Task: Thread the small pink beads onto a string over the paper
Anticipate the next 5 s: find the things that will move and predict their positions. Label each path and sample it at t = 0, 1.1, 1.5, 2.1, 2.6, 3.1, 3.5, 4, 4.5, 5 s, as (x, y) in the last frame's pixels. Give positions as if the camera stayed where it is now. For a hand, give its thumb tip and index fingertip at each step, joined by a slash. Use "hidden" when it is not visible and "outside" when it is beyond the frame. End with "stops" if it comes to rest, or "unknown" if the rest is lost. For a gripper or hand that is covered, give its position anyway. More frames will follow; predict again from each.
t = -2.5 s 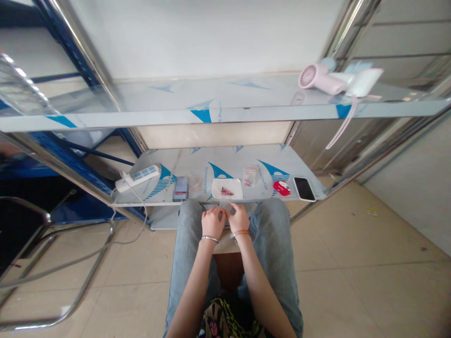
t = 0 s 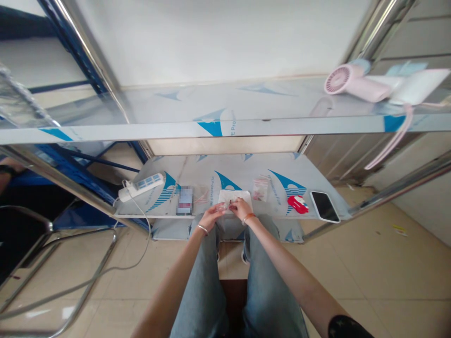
small clear plastic zip bag: (225, 208) (227, 205) (225, 202) stops
left hand: (225, 213)/(224, 205) (231, 211)/(231, 203) (228, 206)/(228, 200) (218, 199)/(219, 192) (225, 204)/(223, 195) stops
right hand: (231, 208)/(229, 209) (234, 199)/(233, 200) (240, 200)/(240, 200) (239, 208)/(238, 208) (242, 197)/(241, 199) (229, 195)/(227, 196) (237, 204)/(236, 203) (235, 202)/(233, 202) stops

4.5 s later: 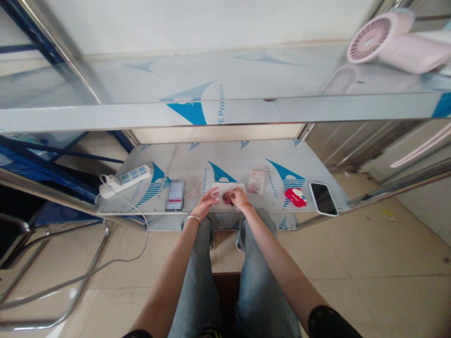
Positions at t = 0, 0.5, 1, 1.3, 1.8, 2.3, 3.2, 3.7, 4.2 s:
right hand: (229, 195)/(226, 194) (227, 194)/(225, 194) (221, 189)/(222, 191) (227, 186)/(225, 185) (228, 197)/(224, 195) (227, 198)/(230, 201) (227, 189)/(226, 189) (224, 188)/(223, 187) (224, 204)/(225, 205)

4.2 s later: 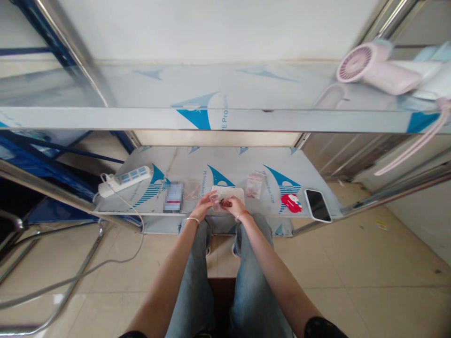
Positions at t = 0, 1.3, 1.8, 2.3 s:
right hand: (222, 207)/(223, 207) (225, 191)/(224, 192) (221, 194)/(221, 195) (230, 193)/(229, 193)

